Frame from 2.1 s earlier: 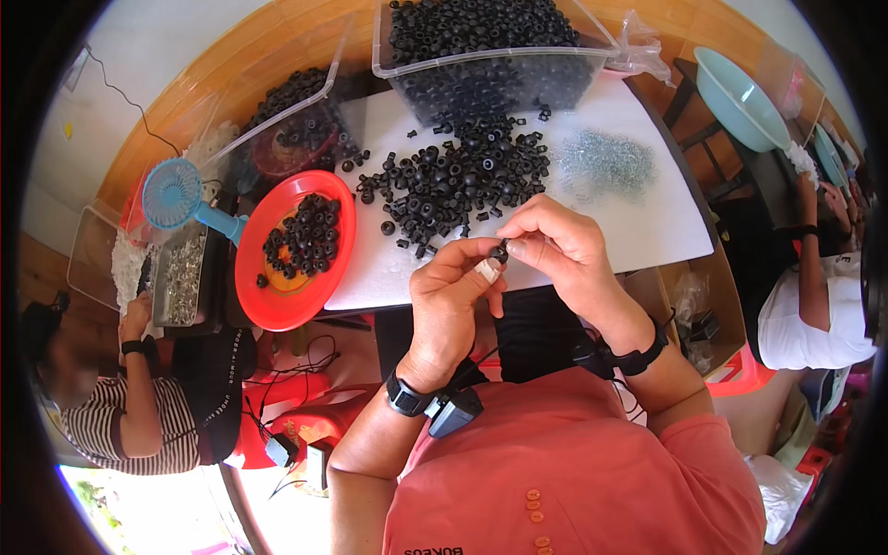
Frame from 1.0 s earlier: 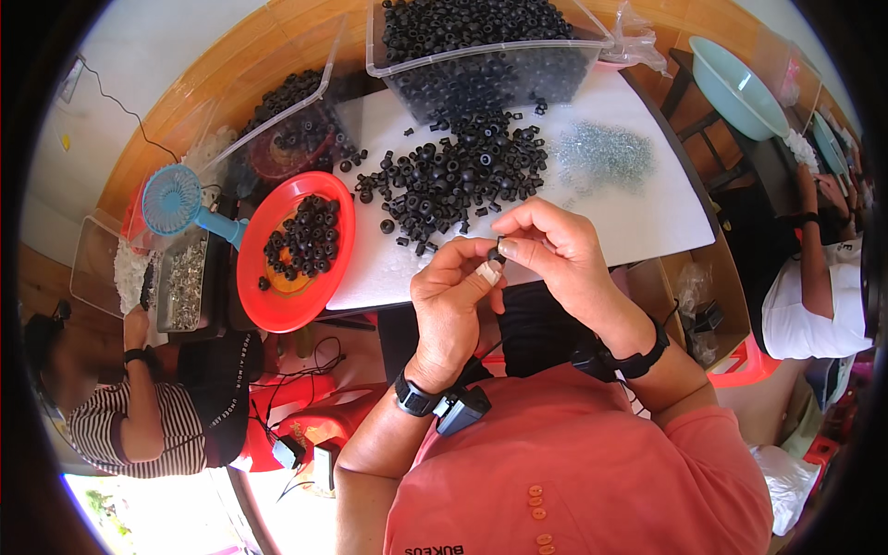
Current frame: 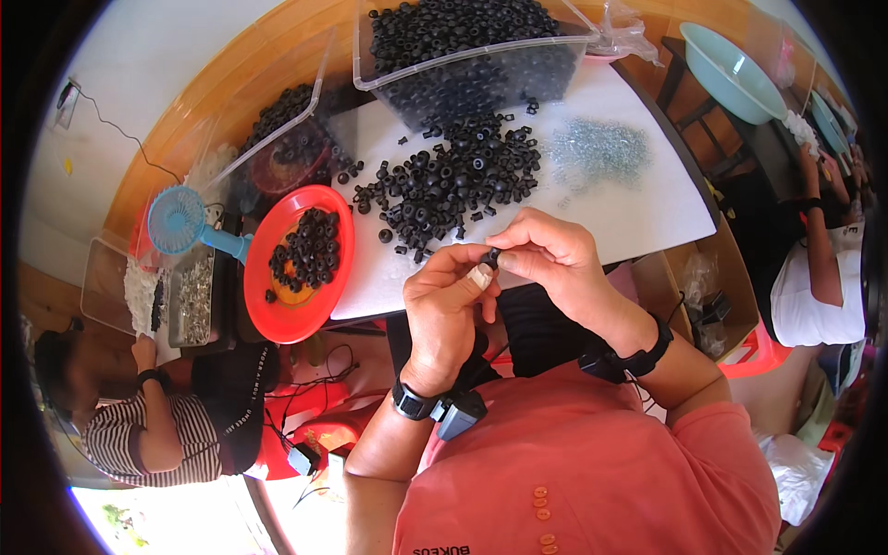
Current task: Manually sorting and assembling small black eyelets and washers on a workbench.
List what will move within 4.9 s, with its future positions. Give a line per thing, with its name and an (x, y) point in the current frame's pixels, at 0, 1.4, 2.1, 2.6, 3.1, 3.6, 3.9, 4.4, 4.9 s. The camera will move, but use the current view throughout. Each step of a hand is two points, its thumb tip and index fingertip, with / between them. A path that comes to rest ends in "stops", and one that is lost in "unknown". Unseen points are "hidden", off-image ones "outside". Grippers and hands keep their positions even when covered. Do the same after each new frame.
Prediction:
round black plastic housing: (490, 259) (491, 272) (504, 272) (504, 292) (481, 299) (493, 283) hidden hidden hidden
left hand: (484, 265)/(488, 250) (485, 273)/(487, 261) (497, 279)/(508, 274) (495, 293)/(509, 290) (475, 298)/(489, 302) (474, 299)/(484, 297) (481, 287)/(495, 264) (497, 270)/(504, 254) (508, 259)/(507, 249)
right hand: (503, 256)/(499, 248) (510, 265)/(498, 263) (507, 278)/(512, 263) (500, 301)/(509, 290) (474, 308)/(488, 291) (488, 297)/(502, 271) (505, 268)/(508, 258) (514, 263)/(511, 253) (518, 251)/(524, 247)

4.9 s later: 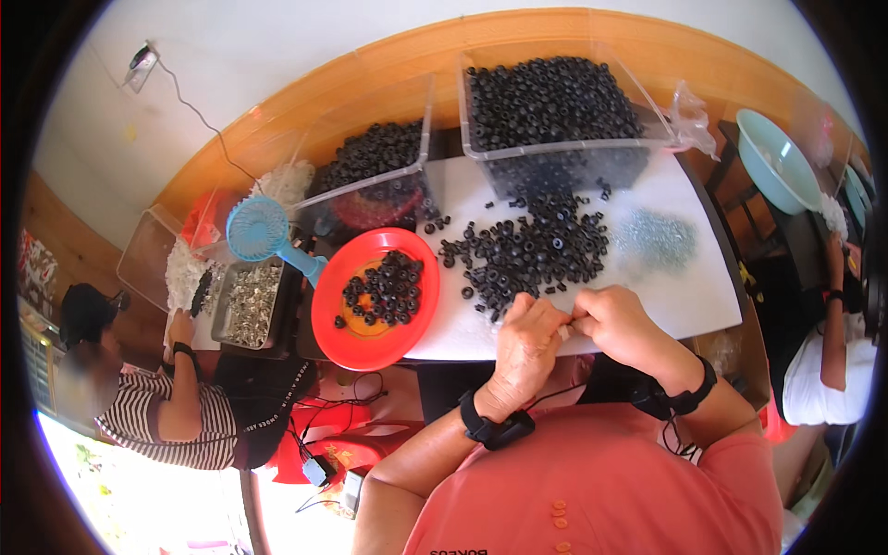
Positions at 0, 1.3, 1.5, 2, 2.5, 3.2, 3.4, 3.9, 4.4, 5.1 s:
round black plastic housing: hidden hidden hidden hidden (504, 291) (561, 323) (557, 324) (563, 325) (579, 328) (572, 331)
left hand: (568, 328)/(569, 320) (457, 314)/(452, 305) (429, 318)/(424, 299) (492, 277)/(498, 266) (510, 282)/(517, 271) (548, 331)/(559, 319) (541, 329)/(555, 315) (556, 333)/(564, 320) (567, 330)/(573, 316) (558, 332)/(567, 320)
right hand: (577, 322)/(581, 319) (624, 311)/(625, 308) (608, 310)/(607, 301) (608, 307)/(610, 304) (612, 301)/(614, 298) (627, 301)/(626, 295) (622, 303)/(620, 299) (623, 307)/(620, 299) (594, 321)/(590, 314) (588, 333)/(589, 322)

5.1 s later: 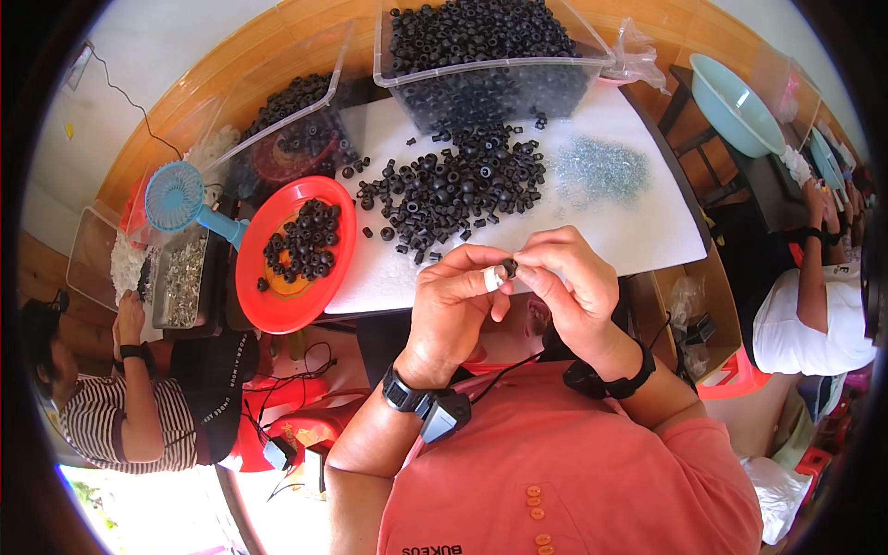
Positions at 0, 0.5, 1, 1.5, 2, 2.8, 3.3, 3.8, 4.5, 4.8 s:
round black plastic housing: (509, 266) (453, 293) (458, 279) (470, 270) (488, 260) (508, 260) (509, 260) (507, 263) (506, 254) (501, 255)
left hand: (492, 270)/(503, 256) (441, 296)/(454, 275) (446, 280)/(461, 263) (458, 271)/(473, 256) (478, 261)/(492, 248) (500, 262)/(507, 251) (502, 263)/(506, 252) (502, 266)/(507, 254) (502, 260)/(508, 243) (498, 258)/(501, 245)
right hand: (527, 268)/(526, 254) (499, 226)/(495, 220) (512, 229)/(506, 223) (533, 251)/(535, 243) (525, 250)/(524, 246) (521, 243)/(528, 239) (526, 256)/(529, 255) (529, 250)/(532, 248) (532, 257)/(522, 246) (521, 246)/(511, 239)

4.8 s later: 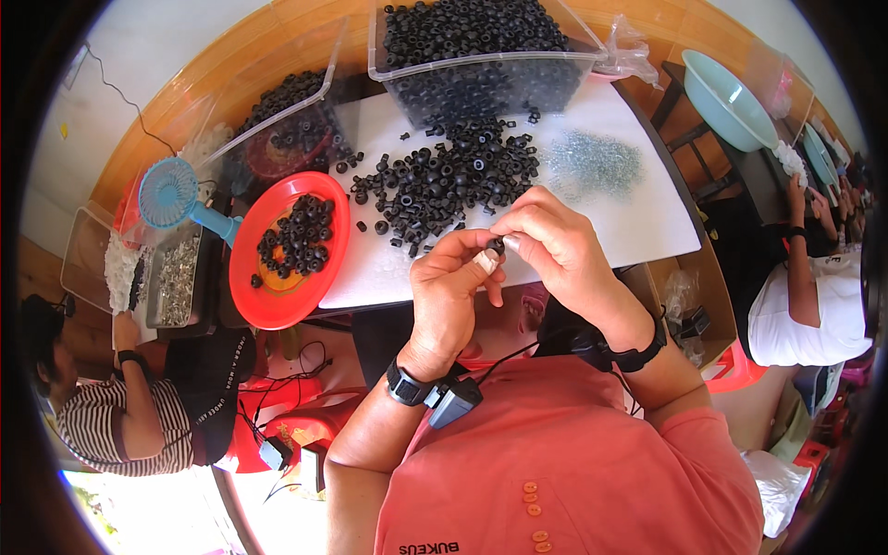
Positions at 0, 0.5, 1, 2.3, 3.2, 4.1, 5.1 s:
round black plastic housing: (495, 247) (495, 255) (494, 253) (494, 253) (487, 291) hidden hidden
left hand: (492, 251)/(495, 238) (492, 252)/(494, 239) (491, 255)/(492, 242) (489, 254)/(491, 244) (481, 288)/(491, 294) (315, 246)/(307, 234) (450, 189)/(456, 171)
right hand: (515, 238)/(505, 231) (499, 241)/(494, 231) (502, 247)/(500, 238) (508, 259)/(509, 247) (479, 301)/(494, 286) (535, 215)/(532, 209) (516, 227)/(520, 223)

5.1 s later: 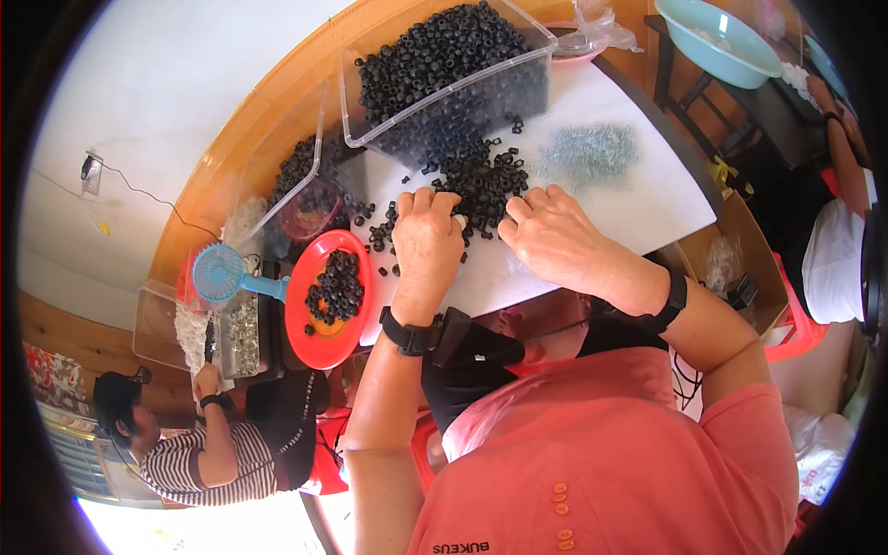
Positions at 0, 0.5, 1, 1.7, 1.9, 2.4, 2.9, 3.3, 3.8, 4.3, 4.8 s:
round black plastic housing: hidden hidden (497, 261) (503, 282) (499, 287) (496, 282) (496, 283) (493, 278) (506, 267) (498, 270) (506, 268)
small black cylindrical insert: hidden (501, 234) (501, 234) (501, 234) (501, 234) (506, 232) (526, 246) (529, 247) (524, 246) (495, 264) hidden
left hand: (454, 219)/(455, 201) (458, 238)/(460, 233) (492, 271)/(496, 254) (506, 293)/(509, 275) (503, 293)/(505, 281) (494, 288)/(500, 272) (495, 292)/(497, 275) (490, 286)/(494, 270) (499, 273)/(508, 257) (496, 271)/(501, 263) (506, 267)/(509, 261)
right hand: (520, 241)/(524, 236) (543, 243)/(543, 237) (534, 252)/(533, 246) (508, 283)/(509, 269) (504, 285)/(506, 275) (522, 229)/(517, 227) (542, 251)/(538, 244) (543, 246)/(538, 241) (530, 247)/(532, 242) (497, 259)/(509, 256) (506, 258)/(512, 261)

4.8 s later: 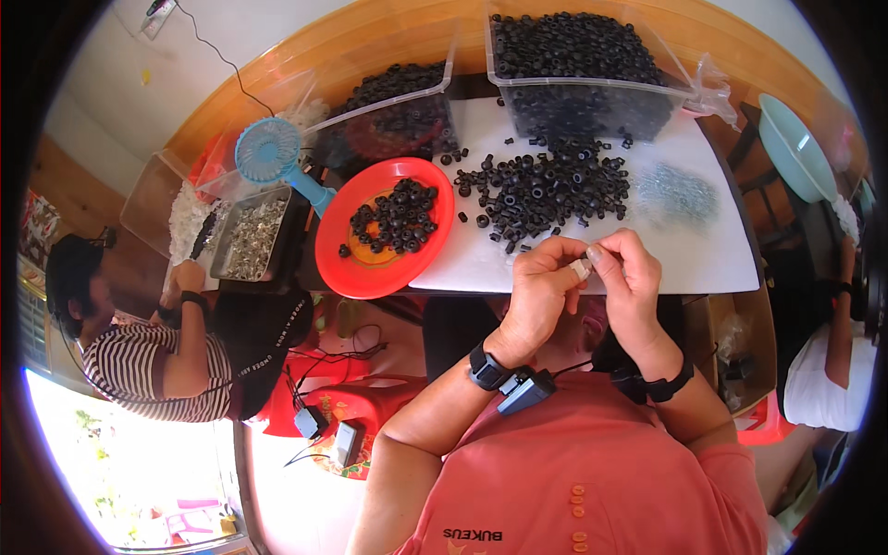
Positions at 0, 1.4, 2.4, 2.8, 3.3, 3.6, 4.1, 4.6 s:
round black plastic housing: (587, 259) (585, 265) (591, 271) (583, 287) (572, 304) (578, 290) (586, 269) hidden
small black cylindrical insert: hidden (594, 257) (598, 265) (588, 279) hidden hidden hidden hidden
left hand: (590, 258)/(590, 255) (582, 267)/(585, 260) (581, 271)/(589, 276) (574, 278)/(582, 286) (564, 296)/(574, 314) (552, 298)/(563, 316) (557, 280)/(571, 260) (572, 277)/(591, 262)
right hand: (596, 250)/(600, 254) (598, 264)/(607, 264) (592, 277)/(610, 270) (580, 294)/(602, 283) (562, 316)/(586, 304) (547, 320)/(572, 311) (589, 269)/(595, 257) (600, 259)/(602, 256)

